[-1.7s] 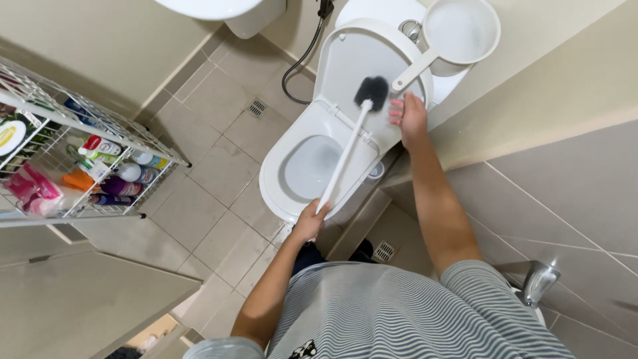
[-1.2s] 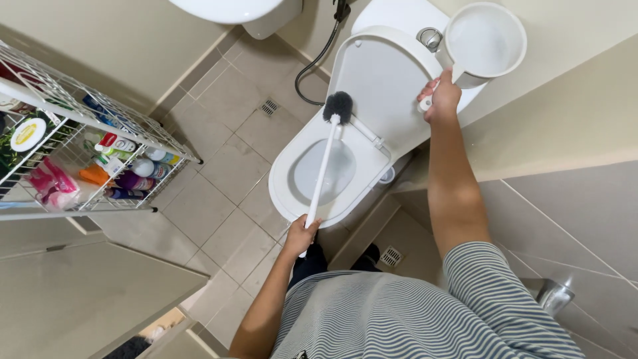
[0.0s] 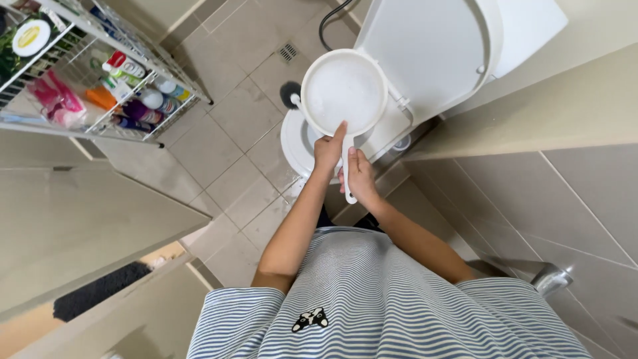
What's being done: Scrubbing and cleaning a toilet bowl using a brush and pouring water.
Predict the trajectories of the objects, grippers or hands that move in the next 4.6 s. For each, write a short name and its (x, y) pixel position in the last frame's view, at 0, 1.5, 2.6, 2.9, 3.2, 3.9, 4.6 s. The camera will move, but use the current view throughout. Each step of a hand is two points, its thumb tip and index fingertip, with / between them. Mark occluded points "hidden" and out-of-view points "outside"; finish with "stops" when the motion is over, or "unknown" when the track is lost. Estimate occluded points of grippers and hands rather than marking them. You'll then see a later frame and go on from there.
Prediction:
white toilet brush with black bristles: (298, 104) (275, 154) (294, 145) (308, 141) (312, 151) (273, 190) (250, 197)
white plastic water dipper: (345, 101) (313, 146) (336, 148) (355, 151) (362, 163) (317, 185) (292, 202)
left hand: (344, 125)/(345, 137) (308, 163)/(309, 174) (323, 166)/(319, 174) (340, 167)/(333, 174) (348, 180)/(339, 185) (306, 201)/(304, 204) (283, 215)/(282, 218)
right hand: (353, 149)/(343, 160) (330, 120)/(321, 115) (443, 75)/(442, 70) (415, 114)/(401, 113) (369, 143)/(367, 141) (376, 149)/(368, 148) (344, 161)/(341, 163)

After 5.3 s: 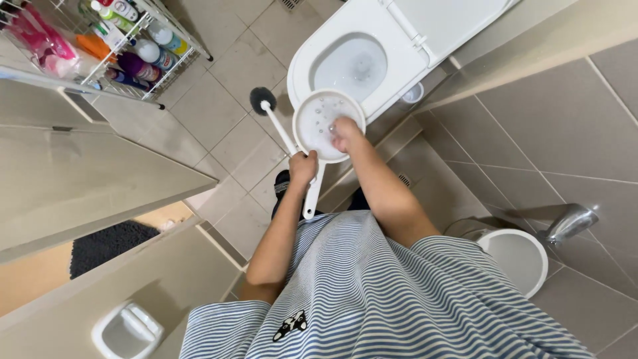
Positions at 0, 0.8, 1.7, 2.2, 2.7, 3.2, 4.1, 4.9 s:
white toilet brush with black bristles: (279, 129) (316, 111) (334, 92) (343, 87) (363, 65) (433, 0) (420, 44) (462, 20)
white plastic water dipper: (326, 134) (364, 119) (385, 104) (397, 99) (425, 66) outside outside outside
left hand: (314, 151)/(310, 158) (349, 136)/(344, 142) (368, 121)/(360, 128) (377, 114)/(371, 124) (400, 88)/(395, 98) (462, 31)/(457, 50) (423, 95)/(412, 73) (440, 113)/(430, 85)
right hand: (330, 127)/(326, 120) (376, 100)/(367, 103) (390, 96)/(387, 97) (490, 23)/(496, 9) (408, 113)/(398, 119) (473, 64)/(462, 73) outside outside

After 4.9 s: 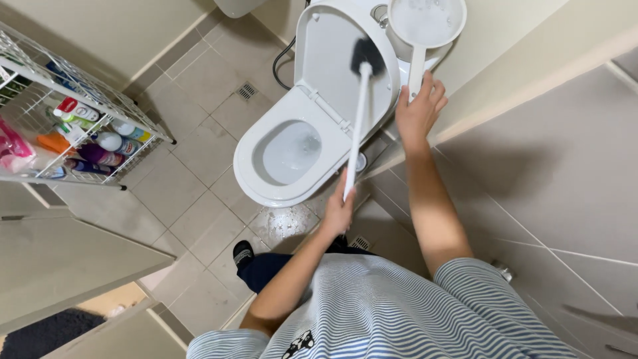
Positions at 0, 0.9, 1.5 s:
white toilet brush with black bristles: (359, 120) (343, 100) (315, 92)
left hand: (354, 192)/(345, 169) (351, 157)/(345, 141) (274, 187)/(277, 186)
right hand: (404, 89)/(427, 72) (356, 164)/(341, 168) (309, 152)/(315, 160)

